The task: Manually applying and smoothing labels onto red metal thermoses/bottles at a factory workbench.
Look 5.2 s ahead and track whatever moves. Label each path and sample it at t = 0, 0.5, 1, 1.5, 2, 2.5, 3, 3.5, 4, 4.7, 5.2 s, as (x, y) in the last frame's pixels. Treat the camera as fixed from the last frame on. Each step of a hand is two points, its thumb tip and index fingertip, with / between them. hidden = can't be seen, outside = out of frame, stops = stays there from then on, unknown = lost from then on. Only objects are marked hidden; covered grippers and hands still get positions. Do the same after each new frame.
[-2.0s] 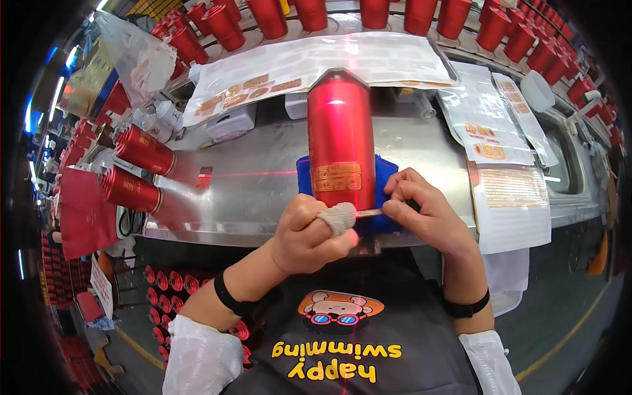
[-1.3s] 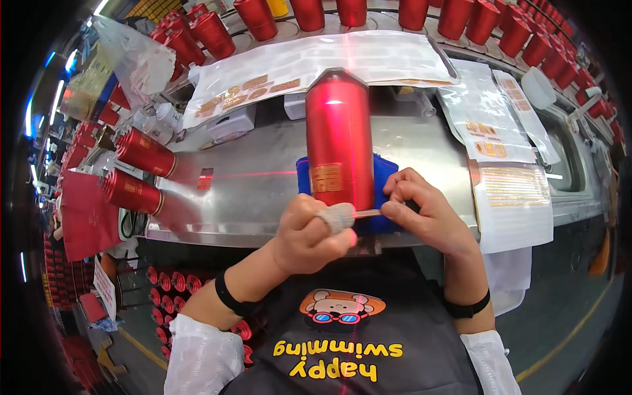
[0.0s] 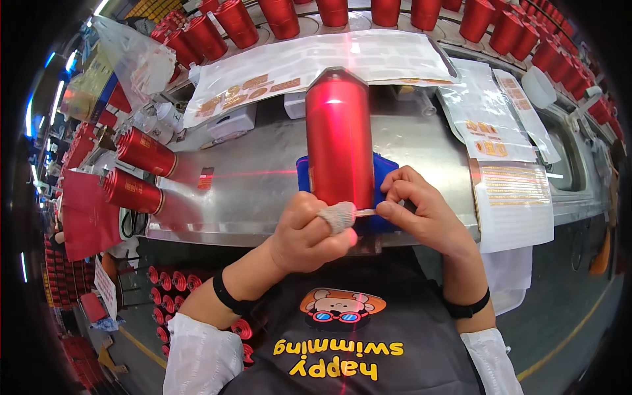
thin gold strip label: (364, 212) (366, 211) (360, 214) (360, 213) (355, 214) (347, 214) (361, 214) (348, 215) (349, 213) (353, 215) (356, 213)
dark green scraper: (408, 205) (405, 206) (408, 209) (398, 233) (392, 234) (392, 233) (402, 232) (389, 224) (394, 224) (400, 226) (404, 223)
left hand: (347, 237)/(352, 237) (350, 237)/(354, 240) (346, 240)/(352, 242) (345, 207)/(334, 193) (348, 214)/(332, 192) (339, 218)/(319, 189) (346, 217)/(355, 206) (336, 225)/(326, 187) (339, 217)/(322, 179) (343, 210)/(320, 173) (342, 210)/(318, 173)
right hand: (381, 211)/(396, 212) (377, 211)/(393, 212) (384, 214)/(388, 208) (396, 219)/(389, 201) (389, 222)/(380, 205) (390, 221)/(382, 203) (402, 224)/(391, 203) (375, 226)/(375, 211) (369, 216)/(377, 207) (371, 223)/(380, 220) (377, 220)/(384, 220)

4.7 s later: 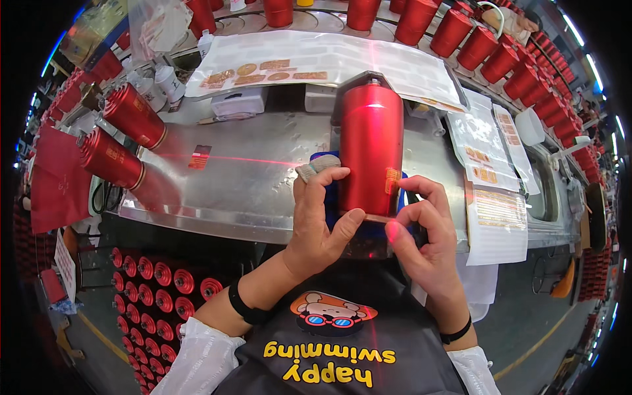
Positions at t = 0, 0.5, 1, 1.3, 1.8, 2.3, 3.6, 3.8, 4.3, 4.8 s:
thin gold strip label: (373, 218) (375, 217) (372, 216) (371, 216) (377, 217) (356, 215) (377, 217) (384, 217) (356, 215) (351, 215)
dark green scraper: (419, 233) (418, 231) (416, 229) (425, 218) (405, 242) (402, 242) (408, 240) (408, 240) (385, 224) (376, 228)
left hand: (363, 213)/(343, 172) (360, 212)/(341, 171) (360, 212)/(340, 172) (375, 223)/(360, 171) (372, 211)/(352, 157) (373, 214)/(350, 158) (345, 230)/(369, 228) (355, 233)/(382, 232) (330, 228)/(344, 221) (342, 214)/(354, 169)
right hand: (391, 228)/(400, 226) (393, 225)/(400, 226) (390, 218)/(398, 225) (404, 214)/(407, 209) (405, 230)/(403, 216) (402, 232)/(397, 219) (411, 227)/(406, 216) (411, 227)/(408, 215) (392, 239)/(395, 229) (388, 244)/(390, 236)

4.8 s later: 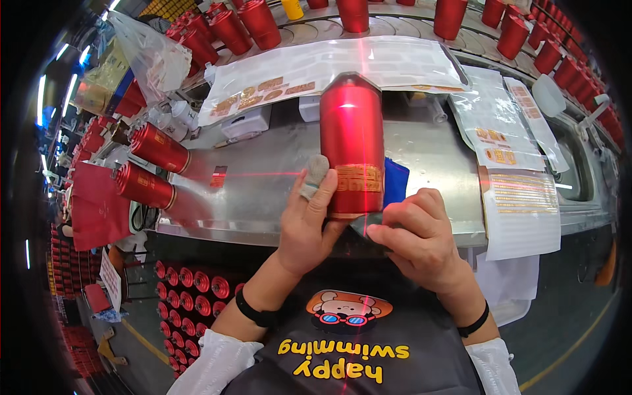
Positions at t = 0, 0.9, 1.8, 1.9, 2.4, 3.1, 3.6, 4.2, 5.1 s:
red metal bottle with gold lettering: (352, 147) (358, 148) (355, 150) (350, 150) (344, 154) (343, 172) (344, 171) (352, 169) (367, 162)
thin gold strip label: (346, 215) (363, 214) (351, 216) (344, 216) (343, 223) (346, 247) (343, 245) (351, 240) (362, 232)
dark green scraper: (366, 226) (379, 225) (373, 225) (372, 225) hidden hidden hidden hidden hidden
gold square text decal: hidden hidden hidden hidden hidden hidden hidden (483, 92) (409, 66)
left hand: (343, 215)/(338, 171) (363, 214)/(352, 159) (365, 216)/(335, 157) (356, 216)/(315, 157) (342, 216)/(309, 164) (344, 247)/(305, 184) (345, 243)/(305, 182) (355, 237)/(319, 176) (372, 232)/(330, 164)
right hand: (383, 242)/(379, 233) (395, 241)/(387, 229) (391, 240)/(386, 232) (386, 239)/(383, 229) (537, 155)/(531, 138) (537, 123)/(546, 127) (542, 118)/(542, 117) (486, 88)/(486, 85) (411, 58)/(414, 54)

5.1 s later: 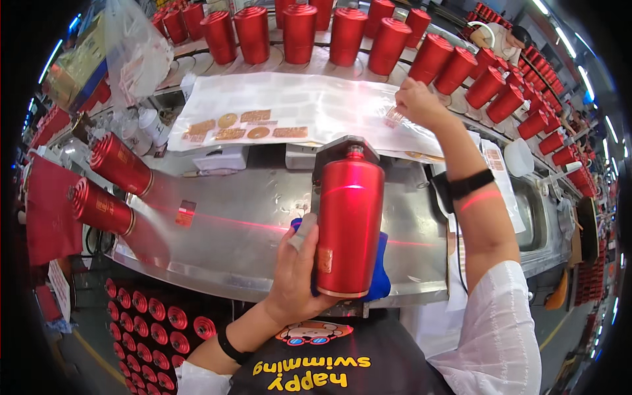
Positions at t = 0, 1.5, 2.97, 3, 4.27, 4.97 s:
gold square text decal: (393, 117) (353, 211) (350, 202) (354, 202) (351, 203) (348, 204)
left hand: (347, 291)/(314, 228) (350, 197)/(318, 161) (343, 198)/(323, 158) (345, 200)/(324, 158) (346, 200)/(315, 164) (344, 210)/(312, 165)
right hand: (398, 109)/(402, 105) (374, 231)/(378, 201) (366, 240)/(376, 195) (364, 242)/(374, 197) (357, 245)/(362, 202) (379, 232)/(391, 192)

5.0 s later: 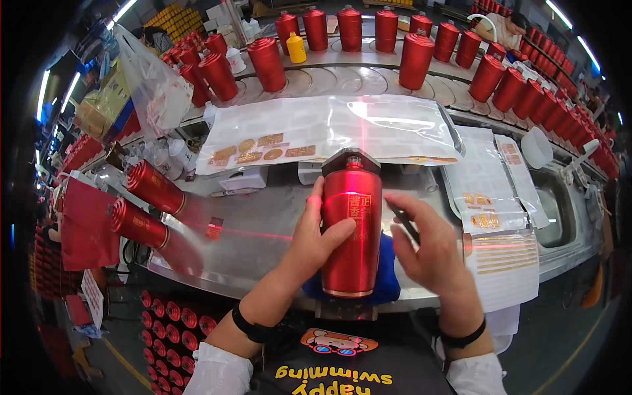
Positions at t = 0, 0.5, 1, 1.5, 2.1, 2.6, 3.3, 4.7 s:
red metal bottle with gold lettering: (352, 231) (353, 231) (350, 231) (352, 230) (352, 228) (357, 228) (378, 238) (162, 183)
thin gold strip label: (348, 293) (350, 293) (345, 293) (350, 292) (350, 290) (357, 290) (368, 305) hidden
dark green scraper: (405, 221) (362, 259) (400, 174) (354, 217) (355, 220) (424, 185) (459, 245) hidden
gold square text decal: (358, 212) (363, 213) (358, 213) hidden hidden (365, 209) (383, 222) hidden
plain red metal bottle: hidden hidden hidden hidden hidden (159, 124) (159, 124) (289, 59)
left hand: (351, 217)/(325, 179) (334, 237)/(321, 197) (325, 227)/(311, 175) (355, 299)/(338, 245) (360, 288)/(321, 228) (355, 297)/(327, 205) (376, 162)/(380, 169) (175, 226)/(164, 207)
right hand: (383, 236)/(388, 196) (371, 250)/(378, 245) (393, 165)/(401, 158) (361, 212)/(369, 197) (362, 209)/(367, 195) (416, 180)/(421, 176) (460, 235)/(463, 230) (302, 38)/(311, 33)

